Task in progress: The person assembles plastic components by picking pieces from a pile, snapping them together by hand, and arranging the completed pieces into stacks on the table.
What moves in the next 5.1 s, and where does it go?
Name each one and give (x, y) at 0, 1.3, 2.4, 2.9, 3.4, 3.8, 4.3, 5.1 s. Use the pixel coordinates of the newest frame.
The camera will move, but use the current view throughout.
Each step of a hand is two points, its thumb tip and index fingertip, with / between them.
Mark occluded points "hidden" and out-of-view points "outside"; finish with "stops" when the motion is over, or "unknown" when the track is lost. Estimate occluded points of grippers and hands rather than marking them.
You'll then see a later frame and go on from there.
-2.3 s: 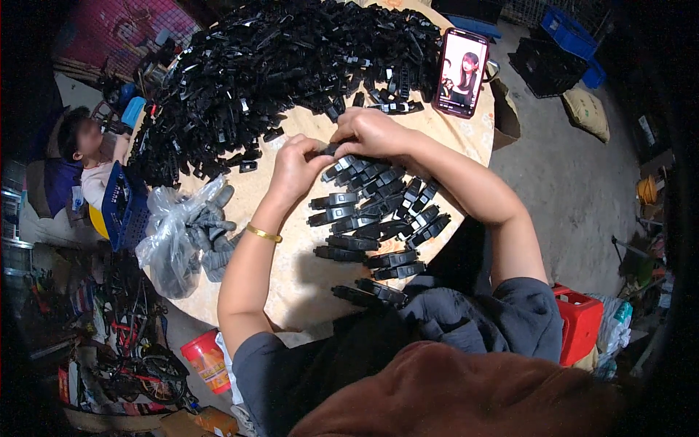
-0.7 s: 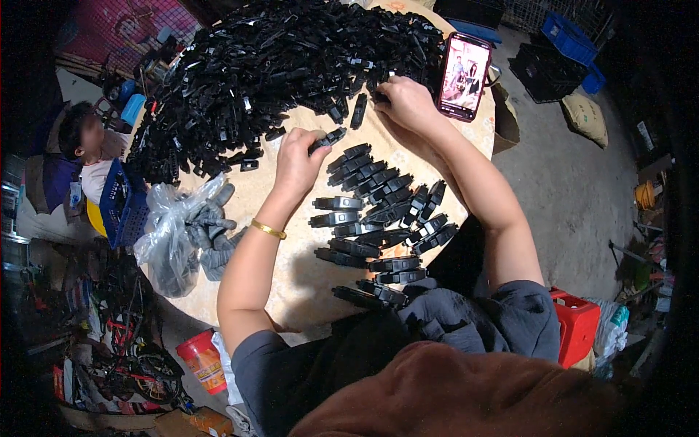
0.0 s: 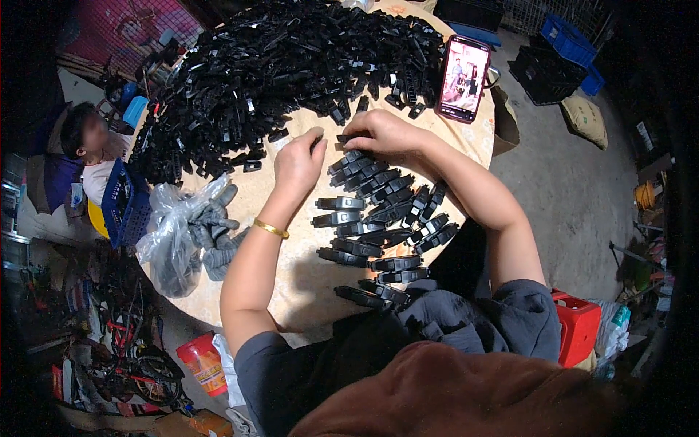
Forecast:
black plastic clip: (348, 140) (347, 167) stops
black plastic clip: hidden (325, 149) (335, 136) (353, 138) (342, 155) stops
black plastic clip: hidden hidden hidden hidden (311, 143) (329, 137) (335, 138) (345, 146)
left hand: (320, 142)/(318, 131) (335, 156)/(330, 147) (326, 146)/(334, 128) (318, 139)/(323, 125) (304, 140)/(307, 126) (323, 145)/(318, 133) (328, 149)/(322, 139) (313, 135)/(308, 119)
right hand: (349, 147)/(346, 135) (348, 125)/(345, 114) (403, 111)/(415, 109) (351, 134)/(341, 132) (347, 145)/(337, 137) (356, 130)/(351, 117) (358, 135)/(351, 123) (375, 103)/(383, 99)

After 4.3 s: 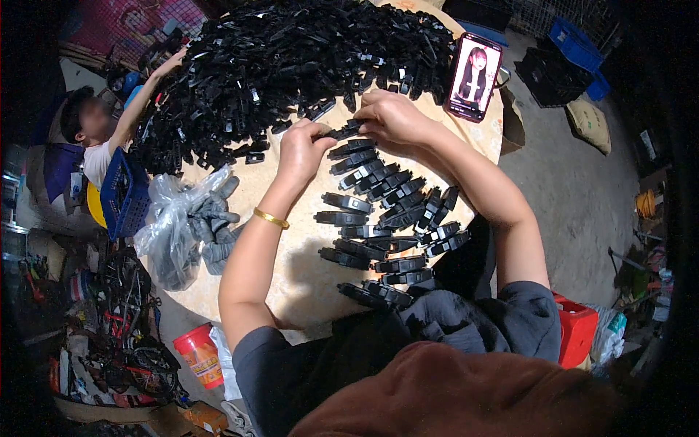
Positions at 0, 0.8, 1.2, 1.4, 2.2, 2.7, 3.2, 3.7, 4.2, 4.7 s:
black plastic clip: (320, 109) (323, 117) (345, 129) (343, 128) (340, 130) (339, 130) (352, 141) stops
black plastic clip: hidden hidden hidden hidden hidden hidden hidden (308, 115) (300, 116) (340, 125)
left hand: (333, 143)/(327, 133) (318, 129)/(313, 112) (333, 140)/(333, 124) (336, 140)/(334, 126) (334, 137)/(328, 126) (336, 139)/(332, 128) (326, 126)/(318, 104) (316, 131)/(310, 119) (293, 124)/(288, 107) (323, 132)/(321, 114)
right hand: (364, 130)/(357, 117) (382, 98)/(390, 94) (366, 107)/(366, 94) (348, 116)/(341, 99) (366, 123)/(362, 111) (354, 134)/(351, 121) (386, 76)/(387, 73) (400, 90)/(400, 85) (378, 106)/(380, 103) (361, 114)/(358, 97)

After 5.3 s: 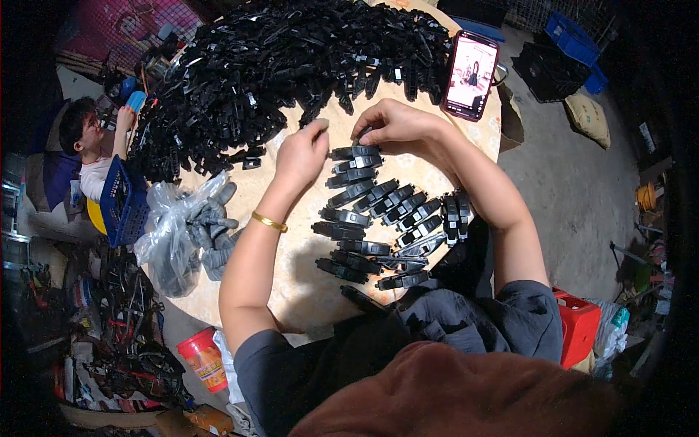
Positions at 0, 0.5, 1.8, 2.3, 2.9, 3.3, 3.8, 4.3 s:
black plastic clip: (355, 152) (363, 164) stops
black plastic clip: (310, 114) (334, 134) (344, 144) stops
black plastic clip: hidden (314, 107) (314, 107) (317, 113) (332, 123) (339, 129) (330, 129) (334, 131)
left hand: (321, 136)/(324, 121) (330, 143)/(324, 130) (338, 151)/(332, 141) (315, 130)/(315, 117) (329, 137)/(328, 121) (328, 139)/(328, 126) stops
right hand: (361, 144)/(354, 137) (352, 132)/(349, 116) (354, 147)/(352, 138) (357, 96)/(350, 77) (356, 96)/(355, 89) (369, 95)/(371, 88) (353, 123)/(344, 109) (349, 135)/(339, 123)

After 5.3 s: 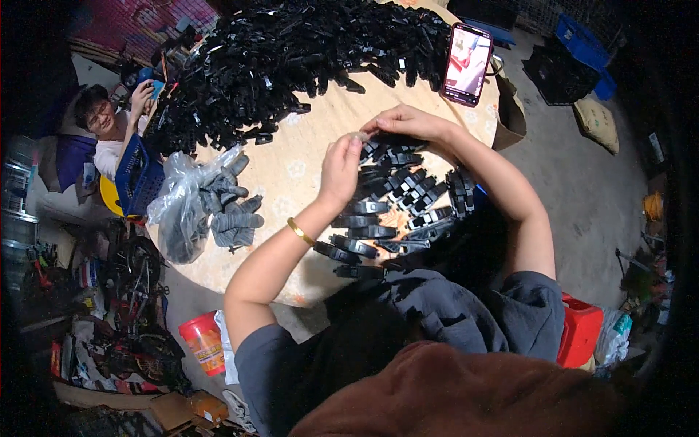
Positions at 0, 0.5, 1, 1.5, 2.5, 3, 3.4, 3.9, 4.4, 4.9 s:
bunch of black plastic clips: (395, 202) (431, 235) hidden hidden hidden hidden hidden hidden hidden hidden
left hand: (354, 139)/(363, 139) (426, 214)/(436, 203) (391, 293)/(409, 268) (365, 331)/(376, 330) (353, 404)/(354, 405) (368, 384)/(345, 399) (376, 385)/(357, 395) (376, 383)/(344, 395) (381, 386)/(348, 403) (366, 390)/(348, 388)
right hand: (375, 124)/(362, 131) (436, 177)/(416, 180) (428, 224)/(405, 222) (328, 208)/(316, 199) (328, 214)/(320, 205) (331, 213)/(322, 204) (331, 214)/(323, 205) (332, 214)/(322, 205) (332, 213)/(322, 204) (422, 286)/(415, 287)

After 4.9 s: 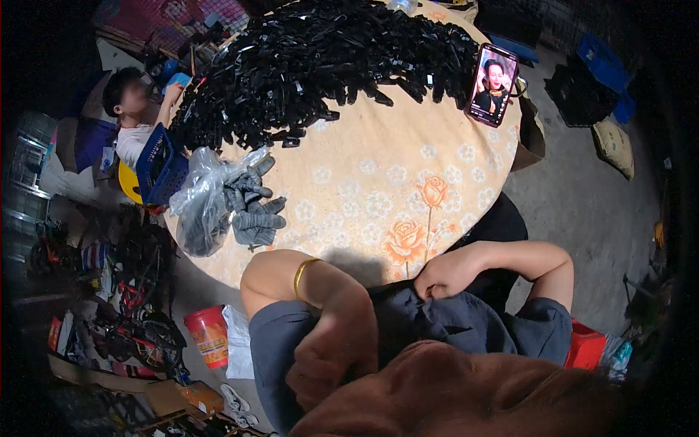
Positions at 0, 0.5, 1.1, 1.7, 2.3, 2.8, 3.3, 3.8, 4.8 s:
pile of black plastic parts: (311, 61) (311, 61) (311, 61) (311, 61) (306, 60) (322, 61) (322, 66) (328, 76) (311, 92)
left hand: (370, 392)/(353, 389) (414, 343)/(411, 328) (437, 258)/(459, 265) (432, 193)/(453, 178) (230, 69)/(216, 79) (249, 64)/(234, 70) (267, 65)/(258, 74) (300, 70)/(293, 76) (385, 158)/(377, 121)
right hand: (432, 298)/(424, 298) (388, 296)/(370, 299) (417, 267)/(414, 263) (442, 285)/(433, 274) (390, 14)/(404, 10) (368, 22)/(384, 17) (353, 31)/(372, 30) (349, 51)/(363, 52) (378, 65)/(392, 61)

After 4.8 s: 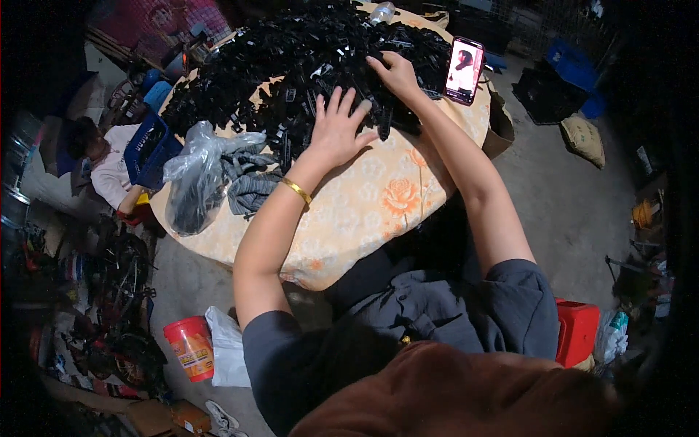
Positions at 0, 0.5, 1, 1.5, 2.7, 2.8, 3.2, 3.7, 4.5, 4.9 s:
pile of black plastic parts: (308, 76) (319, 77) (326, 79) stops
black plastic clip: hidden hidden hidden (383, 140) (379, 144) (380, 148) (386, 159) (390, 168) (401, 182) (399, 187)
small black plastic cap: hidden (395, 100) (407, 156) (407, 157) (405, 155) (408, 154) (418, 157) (422, 156) (414, 180) hidden
black plastic clip: hidden hidden (401, 125) (401, 125) (401, 125) (401, 125) (401, 125) (401, 125) (401, 125) (390, 145)
left hand: (372, 135)/(365, 103) (378, 144)/(384, 126) (386, 145)/(382, 130) (370, 152)/(367, 137) (369, 155)/(369, 146) (370, 153)/(373, 145) (379, 169)/(377, 154) (381, 176)/(378, 163) (392, 186)/(385, 179) (382, 165)/(382, 144)
right hand: (365, 57)/(376, 57) (393, 104)/(393, 91) (416, 163)/(407, 148) (415, 307)/(387, 300) (406, 166)/(397, 149) (411, 161)/(402, 148) (422, 165)/(416, 153) (427, 164)/(425, 150) (409, 177)/(404, 166) (404, 158)/(398, 147)

